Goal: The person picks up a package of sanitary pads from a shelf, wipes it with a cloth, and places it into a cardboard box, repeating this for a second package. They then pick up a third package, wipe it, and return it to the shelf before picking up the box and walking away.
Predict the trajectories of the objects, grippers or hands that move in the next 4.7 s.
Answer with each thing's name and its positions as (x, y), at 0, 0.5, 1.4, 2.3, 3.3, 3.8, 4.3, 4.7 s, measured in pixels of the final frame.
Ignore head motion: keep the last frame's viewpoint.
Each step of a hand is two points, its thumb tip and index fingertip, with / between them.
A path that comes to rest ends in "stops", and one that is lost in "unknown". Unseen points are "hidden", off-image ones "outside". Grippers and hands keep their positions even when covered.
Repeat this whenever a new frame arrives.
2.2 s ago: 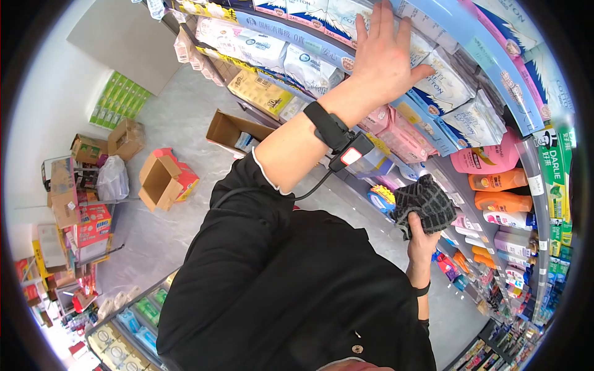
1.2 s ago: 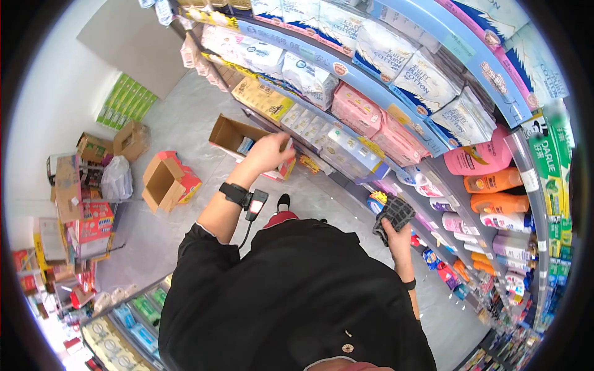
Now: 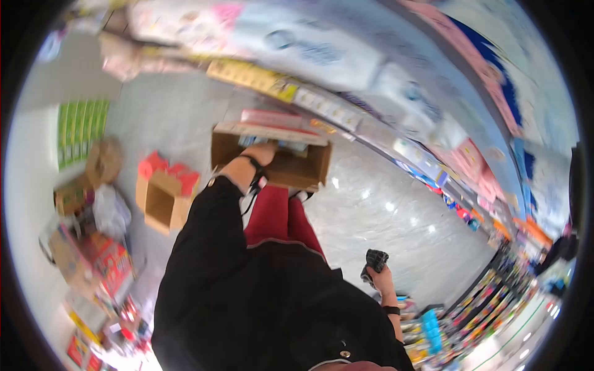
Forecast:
dark checked cloth: (375, 262) (359, 277) (320, 279) (326, 278) (405, 323) (401, 331) (412, 348) (400, 346)
white and blue sanitary pad pack: (251, 141) (251, 133) (235, 132) (255, 140) (405, 305) (426, 322) (390, 343) (400, 361)
left hand: (269, 153)/(267, 154) (244, 141)/(242, 138) (239, 140)/(235, 127) (258, 138)/(251, 138) (402, 314)/(411, 302) (413, 328)/(442, 320) (382, 351)/(408, 343) (389, 365)/(419, 360)
right hand: (369, 267)/(373, 263) (353, 280)/(357, 279) (314, 281)/(320, 280) (318, 282)/(325, 280) (407, 326)/(407, 314) (406, 333)/(403, 324) (408, 353)/(410, 339) (400, 346)/(408, 341)

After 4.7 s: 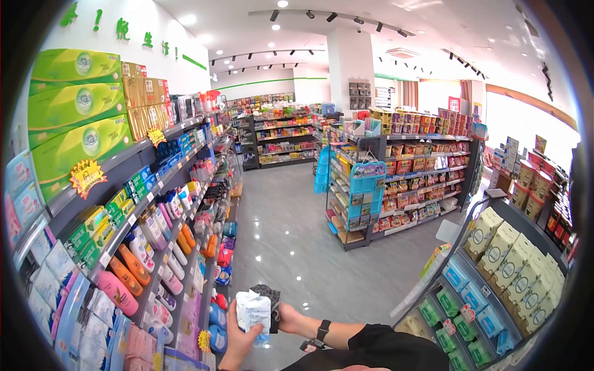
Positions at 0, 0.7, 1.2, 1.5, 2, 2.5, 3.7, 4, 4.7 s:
dark checked cloth: (268, 302) (257, 306) (257, 283) (261, 297) (265, 289) (254, 301) (248, 277) (253, 275) (250, 291)
white and blue sanitary pad pack: (253, 315) (229, 307) (234, 296) (226, 284) (234, 294) (225, 301) (244, 311) (221, 317) (205, 315)
left hand: (260, 326)/(235, 302) (238, 319)/(223, 302) (251, 307)/(227, 290) (232, 294)/(219, 284) (240, 307)/(220, 282) (214, 306)/(214, 299) (228, 322)/(231, 315) (204, 330)/(210, 321) (186, 323)/(193, 316)
right hand: (268, 303)/(255, 306) (256, 308)/(249, 306) (253, 297)/(251, 282) (256, 308)/(251, 298) (262, 301)/(256, 290) (251, 310)/(243, 300) (249, 281)/(242, 281) (250, 281)/(246, 274) (248, 310)/(238, 294)

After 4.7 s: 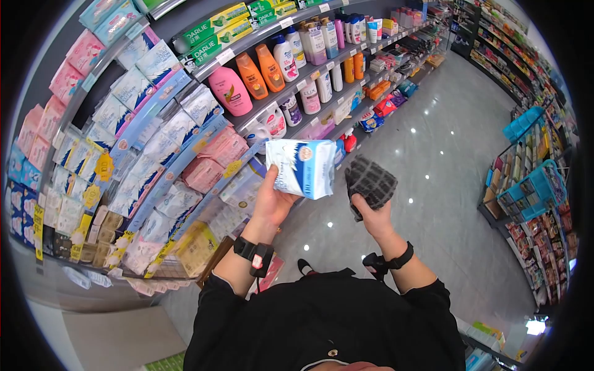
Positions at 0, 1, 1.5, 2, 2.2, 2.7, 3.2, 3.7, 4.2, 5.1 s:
dark checked cloth: (370, 183) (373, 167) (354, 177) (347, 161) (327, 192) (349, 173) (312, 186) (294, 193) (262, 170) (282, 109)
white and blue sanitary pad pack: (301, 168) (308, 185) (309, 181) (315, 196) (297, 171) (308, 189) (279, 168) (240, 164) (222, 164) (186, 111)
left hand: (270, 165)/(288, 159) (300, 189)/(293, 168) (310, 196)/(311, 170) (318, 214)/(309, 177) (307, 197)/(288, 166) (303, 197)/(307, 179) (279, 174)/(273, 167) (225, 169)/(239, 163) (213, 180)/(223, 168) (191, 119)/(187, 117)
right hand: (348, 202)/(356, 173) (368, 165)/(366, 156) (342, 182)/(339, 172) (343, 162)/(335, 155) (307, 208)/(314, 191) (335, 181)/(332, 173) (301, 198)/(301, 186) (286, 203)/(287, 192) (253, 178)/(258, 168) (282, 119)/(276, 115)

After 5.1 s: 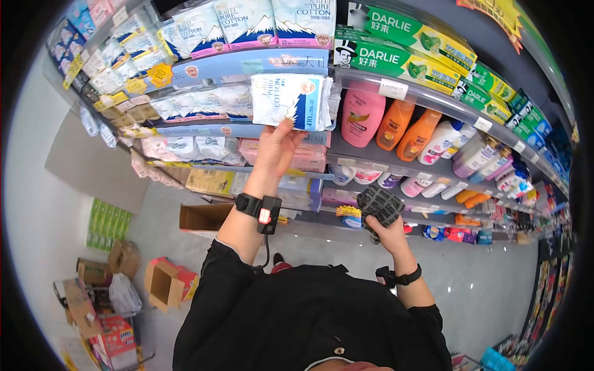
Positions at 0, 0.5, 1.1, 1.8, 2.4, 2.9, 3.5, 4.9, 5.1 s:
dark checked cloth: (380, 208) (371, 203) (366, 201) (365, 193) (365, 198) (369, 204) (380, 213) (298, 273) (298, 296)
white and blue sanitary pad pack: (291, 102) (289, 99) (288, 94) (291, 84) (285, 79) (287, 77) hidden hidden hidden
left hand: (287, 121)/(287, 108) (285, 110)/(290, 105) (280, 91)/(291, 96) (302, 108)/(274, 93) (318, 98)/(302, 72) (323, 88)/(303, 65) (327, 82)/(308, 60) (227, 218)/(229, 222) (233, 220)/(235, 223)
right hand: (368, 218)/(369, 204) (361, 216)/(360, 203) (357, 212)/(357, 200) (355, 207)/(356, 193) (356, 209)/(356, 197) (358, 216)/(360, 202) (370, 226)/(372, 212) (294, 278)/(299, 276) (293, 299)/(299, 299)

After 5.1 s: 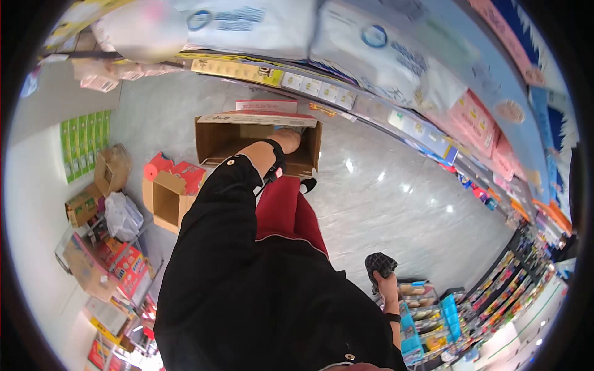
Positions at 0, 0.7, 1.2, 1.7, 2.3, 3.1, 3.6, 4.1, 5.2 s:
dark checked cloth: (380, 266) (344, 269) (335, 267) (378, 263) (289, 329) (212, 321) (212, 321) (257, 315) (264, 310)
white and blue sanitary pad pack: (290, 130) hidden hidden (297, 211) (318, 280) (212, 307) (193, 306) (220, 307) (224, 327)
left hand: (292, 140)/(291, 140) (286, 137)/(284, 127) (284, 140)/(285, 125) (290, 217)/(283, 179) (287, 277)/(322, 282) (213, 324)/(231, 300) (197, 326)/(205, 295) (217, 317)/(231, 296) (232, 311)/(175, 323)
right hand: (375, 272)/(378, 268) (339, 273)/(340, 272) (331, 271)/(332, 267) (364, 269)/(371, 256) (284, 323)/(283, 338) (208, 327)/(210, 307) (210, 320)/(204, 312) (252, 320)/(250, 304) (297, 322)/(272, 297)

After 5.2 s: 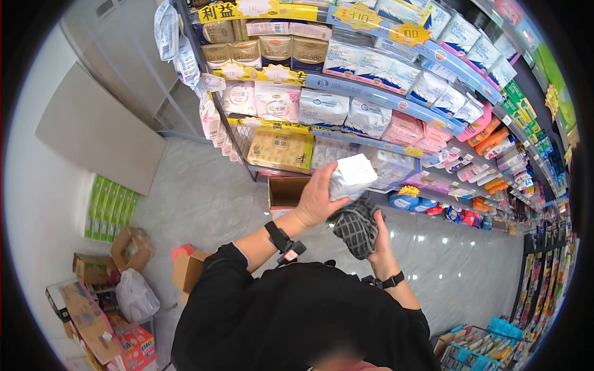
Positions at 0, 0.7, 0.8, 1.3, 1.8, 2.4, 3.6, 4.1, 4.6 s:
dark checked cloth: (356, 228) (363, 209) (373, 213) (362, 222) (350, 204) (343, 247) (382, 227) (364, 238) (394, 208)
white and blue sanitary pad pack: (351, 178) (335, 211) (338, 208) (352, 195) (328, 228) (360, 210) (371, 210) (384, 205) (357, 190)
left hand: (345, 200)/(334, 162) (335, 228)/(337, 190) (332, 224)/(332, 186) (347, 229)/(342, 180) (331, 235)/(335, 198) (352, 235)/(358, 183) (363, 227)/(364, 184) (372, 217)/(368, 177) (349, 208)/(352, 171)
right hand: (380, 210)/(359, 209) (352, 225)/(360, 203) (375, 210)/(369, 200) (374, 206)/(360, 197) (347, 215)/(351, 199) (374, 205)/(354, 200) (400, 211)/(377, 204) (395, 207)/(374, 197) (381, 216)/(394, 194)

